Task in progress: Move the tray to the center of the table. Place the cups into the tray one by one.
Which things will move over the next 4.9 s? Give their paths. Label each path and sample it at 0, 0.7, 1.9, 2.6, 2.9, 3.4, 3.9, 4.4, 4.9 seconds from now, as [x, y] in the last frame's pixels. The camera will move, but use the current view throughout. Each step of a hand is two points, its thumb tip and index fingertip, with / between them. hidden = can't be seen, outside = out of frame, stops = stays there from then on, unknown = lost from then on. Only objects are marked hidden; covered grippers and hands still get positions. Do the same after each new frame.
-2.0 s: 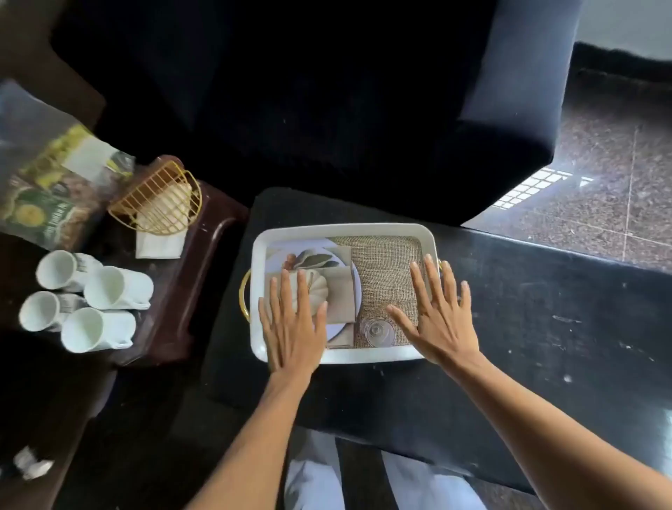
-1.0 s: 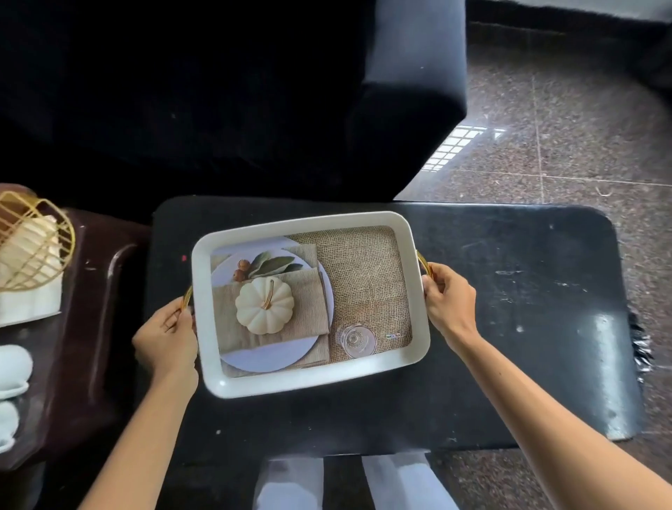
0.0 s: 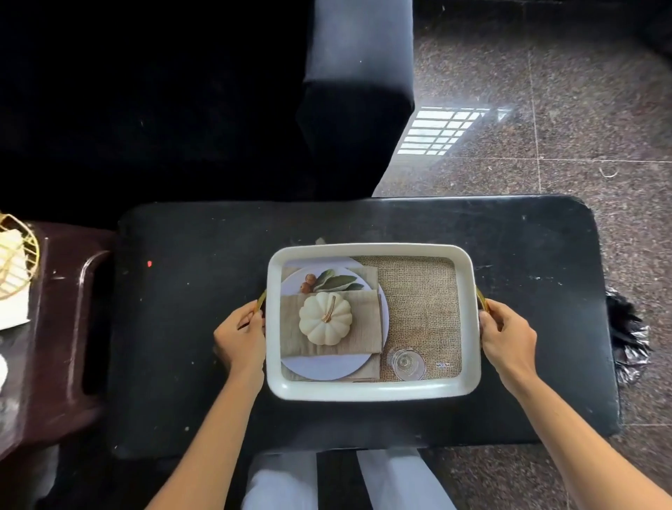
white tray with gold handles: [373, 323] [399, 306] stops
plain white mug: outside outside outside outside [127, 411] [278, 368] [291, 366] [299, 369] [295, 370]
left hand: [258, 315]/[258, 304] [203, 333]/[195, 315] outside outside [85, 439]/[83, 418] [254, 383]/[252, 367] [269, 377]/[266, 365] [280, 382]/[275, 371] [160, 400]/[163, 384]
right hand: [485, 313]/[476, 304] [371, 317]/[392, 290] outside outside/[3, 470] [148, 434]/[142, 433] [306, 385]/[302, 376] [319, 380]/[313, 369] [327, 382]/[323, 376] [276, 376]/[270, 350]

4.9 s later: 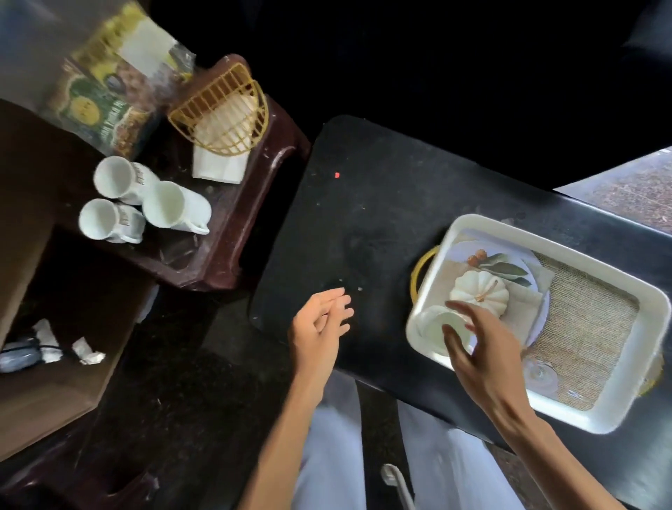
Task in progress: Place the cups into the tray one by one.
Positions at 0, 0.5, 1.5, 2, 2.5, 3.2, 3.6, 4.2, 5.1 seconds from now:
plain white mug: [175, 207] [175, 207] [195, 216] [324, 256] [470, 281] [455, 288] stops
left hand: [338, 301]/[344, 290] [132, 253]/[133, 237] [144, 226]/[152, 212] [291, 253]/[295, 256] [446, 276]/[447, 285] [441, 288]/[442, 294] [441, 282]/[440, 280] [328, 264]/[313, 231] [77, 219]/[66, 199]
right hand: [445, 330]/[447, 305] [238, 243]/[237, 223] [210, 241]/[216, 234] [342, 283]/[344, 274] [493, 312]/[497, 299] [489, 309]/[490, 299] [493, 309]/[493, 286] [357, 272]/[384, 222] [130, 258]/[137, 219]

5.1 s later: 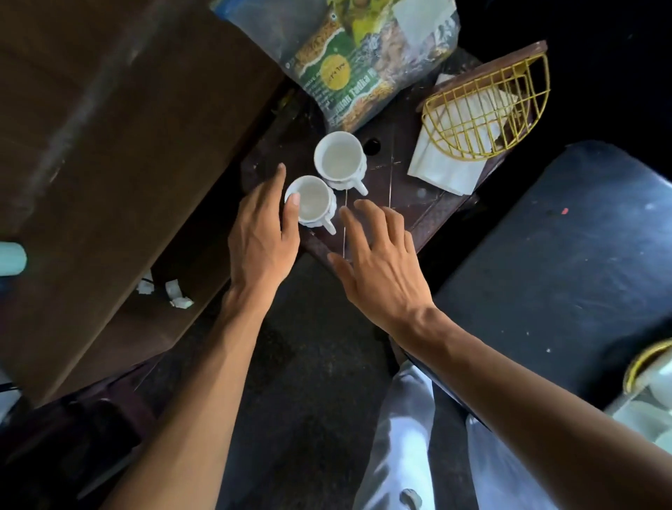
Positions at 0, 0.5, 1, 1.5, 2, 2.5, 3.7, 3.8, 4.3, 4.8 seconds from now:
small white patterned cup: [311, 202] [312, 203] [404, 248] outside outside outside outside stops
left hand: [291, 195]/[278, 167] [286, 197]/[292, 180] [386, 251]/[392, 231] outside outside outside outside outside [613, 363]/[577, 303] [378, 223]/[347, 182]
right hand: [335, 255]/[350, 211] [340, 235]/[335, 231] [445, 284]/[441, 269] outside outside outside outside outside [665, 403]/outside [429, 264]/[460, 200]

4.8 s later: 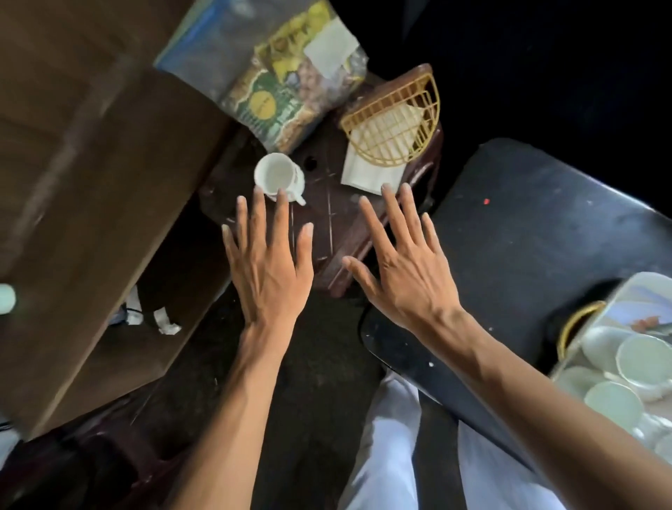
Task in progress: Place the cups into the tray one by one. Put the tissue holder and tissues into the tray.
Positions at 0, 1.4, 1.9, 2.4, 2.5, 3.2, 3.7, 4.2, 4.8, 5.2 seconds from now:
small white patterned cup: [279, 177] [392, 255] [643, 328] outside outside outside outside stops
gold wire tissue holder with wooden base: [393, 117] [393, 117] [393, 117] [393, 117] [393, 117] [393, 117] [393, 117] [393, 117] [393, 117] [409, 113]
left hand: [302, 225]/[276, 194] [358, 251]/[367, 237] [620, 314]/[620, 302] outside outside outside outside [495, 233]/[472, 185] [426, 161]/[434, 81] [415, 156]/[417, 88]
right hand: [348, 255]/[370, 198] [429, 273]/[427, 266] outside outside outside outside outside [557, 297]/[591, 238] [411, 199]/[451, 149] [402, 203]/[441, 154]

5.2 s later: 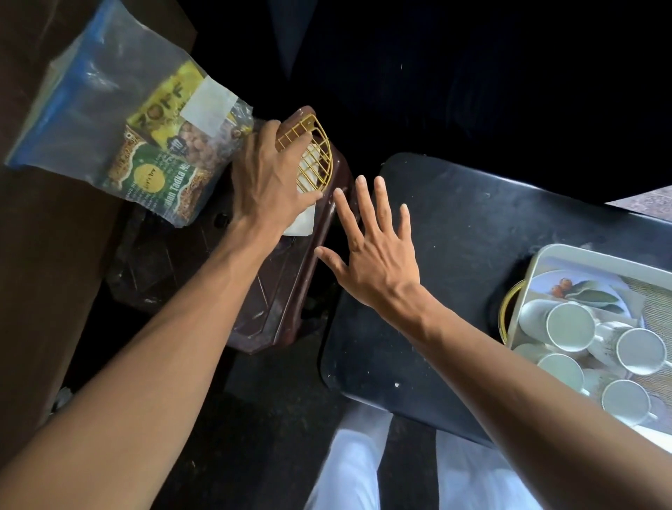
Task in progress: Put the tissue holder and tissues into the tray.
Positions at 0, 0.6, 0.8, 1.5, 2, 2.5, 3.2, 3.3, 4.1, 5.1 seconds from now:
gold wire tissue holder with wooden base: [304, 152] [431, 222] [523, 266] outside outside outside outside stops
white folded tissues: [301, 216] [301, 216] [301, 216] [301, 216] [301, 216] [301, 216] [301, 216] [301, 216] [286, 187] [502, 276]
left hand: [320, 193]/[302, 130] [466, 247]/[428, 199] [581, 295]/[526, 244] outside outside outside [363, 255]/[345, 225] [330, 246]/[310, 217] [265, 197]/[245, 183] [488, 241]/[474, 216]
right hand: [318, 243]/[342, 187] [475, 260]/[476, 236] [579, 297]/[579, 269] outside outside outside [435, 261]/[457, 202] [388, 253]/[408, 193] [294, 242]/[307, 200] [521, 304]/[522, 300]

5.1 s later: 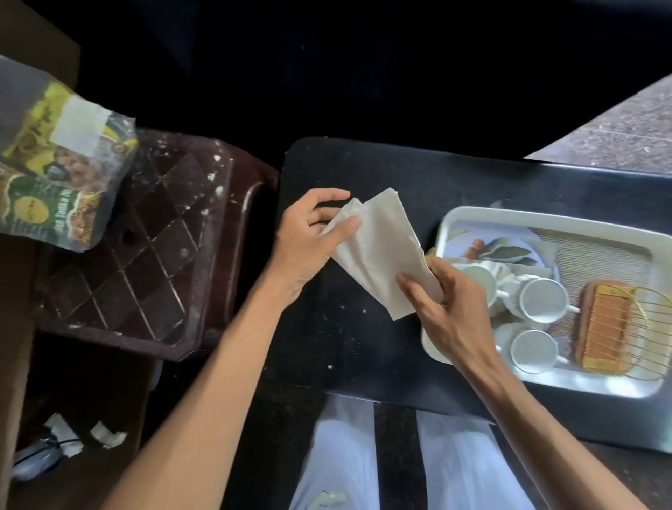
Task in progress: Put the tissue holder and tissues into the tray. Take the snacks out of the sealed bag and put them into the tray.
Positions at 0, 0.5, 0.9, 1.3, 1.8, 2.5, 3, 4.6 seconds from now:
white folded tissues: [382, 252] [607, 284] outside [620, 333] [621, 309] stops
clear zip bag of snack packets: [58, 156] [58, 156] [58, 156] [58, 156] [58, 156] [58, 156] [58, 156] outside
left hand: [359, 220]/[348, 197] [625, 244]/[621, 230] outside [654, 294]/[657, 287] [598, 280]/[608, 266] [219, 282]/[192, 238] [15, 235]/outside unknown
right hand: [404, 277]/[401, 273] [648, 325]/[648, 321] outside [654, 365]/outside [641, 340]/[659, 327] [236, 291]/[257, 218] [43, 261]/[66, 178] outside

